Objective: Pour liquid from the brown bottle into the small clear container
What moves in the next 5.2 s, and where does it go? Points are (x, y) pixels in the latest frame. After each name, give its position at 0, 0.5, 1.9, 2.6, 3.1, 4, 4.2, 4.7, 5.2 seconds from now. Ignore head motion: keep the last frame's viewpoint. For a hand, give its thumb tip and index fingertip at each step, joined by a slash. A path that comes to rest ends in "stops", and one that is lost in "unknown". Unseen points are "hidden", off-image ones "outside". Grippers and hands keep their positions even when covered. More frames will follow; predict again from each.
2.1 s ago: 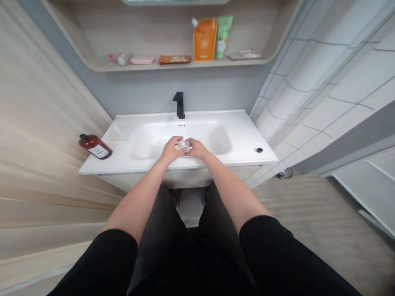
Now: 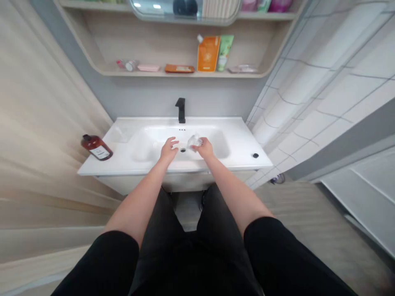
small clear pump container: (194, 143) (241, 135) stops
small clear pump container: (123, 136) (123, 136) hidden (162, 141) (193, 150) stops
white pump cap: (117, 129) (117, 129) hidden hidden (187, 149) stops
right hand: (192, 146)/(199, 139) (236, 133)/(241, 132) (194, 156)/(196, 157) (190, 157)/(194, 154) (189, 159)/(192, 146) stops

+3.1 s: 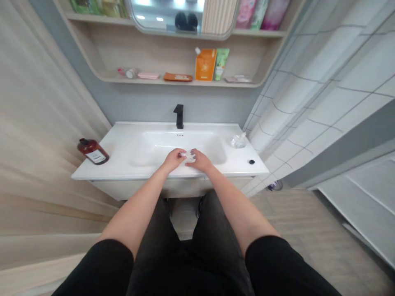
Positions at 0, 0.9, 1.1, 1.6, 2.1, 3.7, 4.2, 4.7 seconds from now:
white pump cap: (183, 155) (183, 154) (185, 154) (182, 155) (184, 153) (165, 149) (170, 150) hidden
left hand: (185, 157)/(185, 153) (186, 155)/(182, 156) (185, 153)/(181, 158) (184, 154)/(182, 157) (184, 152)/(181, 158) (171, 145)/(172, 152) (172, 147)/(171, 154) unknown

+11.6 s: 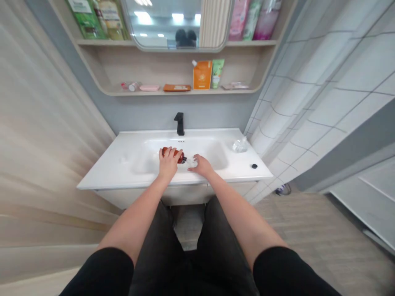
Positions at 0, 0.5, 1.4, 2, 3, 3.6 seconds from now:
brown bottle with white label: (173, 155) (173, 155) (174, 156) (175, 153) (179, 147) (184, 143)
left hand: (174, 160)/(182, 151) (175, 160)/(182, 151) (175, 160)/(183, 151) (176, 159)/(184, 151) (179, 152)/(189, 146) (185, 149)/(194, 145)

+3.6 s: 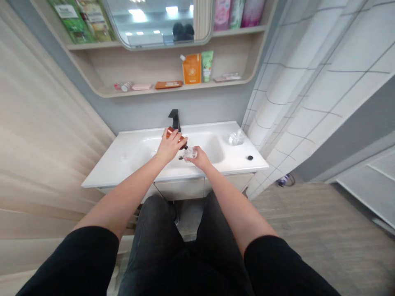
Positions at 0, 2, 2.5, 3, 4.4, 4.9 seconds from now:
brown bottle with white label: (177, 138) (119, 148) (110, 154) (100, 161) stops
white pump cap: (124, 157) hidden hidden hidden (182, 150) (184, 152)
left hand: (179, 145)/(188, 140) (124, 146)/(112, 145) unknown

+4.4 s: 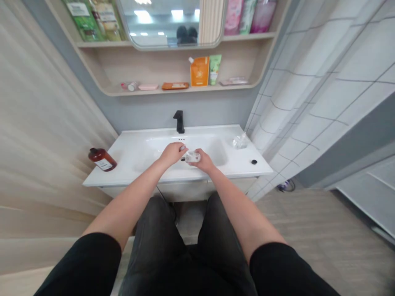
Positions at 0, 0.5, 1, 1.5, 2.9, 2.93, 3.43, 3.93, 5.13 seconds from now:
brown bottle with white label: (103, 160) (103, 160) (103, 160) (103, 160) (103, 160) (103, 160) (103, 160) (103, 160) (118, 154)
small clear pump container: (194, 157) (193, 157) (195, 158) (194, 158) (196, 155) (196, 155) (245, 146) (243, 147) (243, 149)
white pump cap: (186, 151) (189, 154) (191, 153) (190, 152) (198, 152) (198, 152) (249, 141) stops
left hand: (187, 149)/(185, 151) (189, 158)/(195, 152) (191, 155)/(191, 153) (189, 158)/(192, 152) (166, 166)/(164, 169) (166, 166)/(164, 169) (165, 167)/(164, 170) (165, 167)/(163, 169) (131, 155)/(113, 149)
right hand: (189, 164)/(195, 154) (188, 164)/(194, 154) (188, 164)/(194, 154) (189, 164)/(193, 154) (191, 160)/(200, 153) (192, 159)/(201, 152) (239, 146)/(253, 146) (240, 148)/(256, 147) (199, 163)/(202, 166)

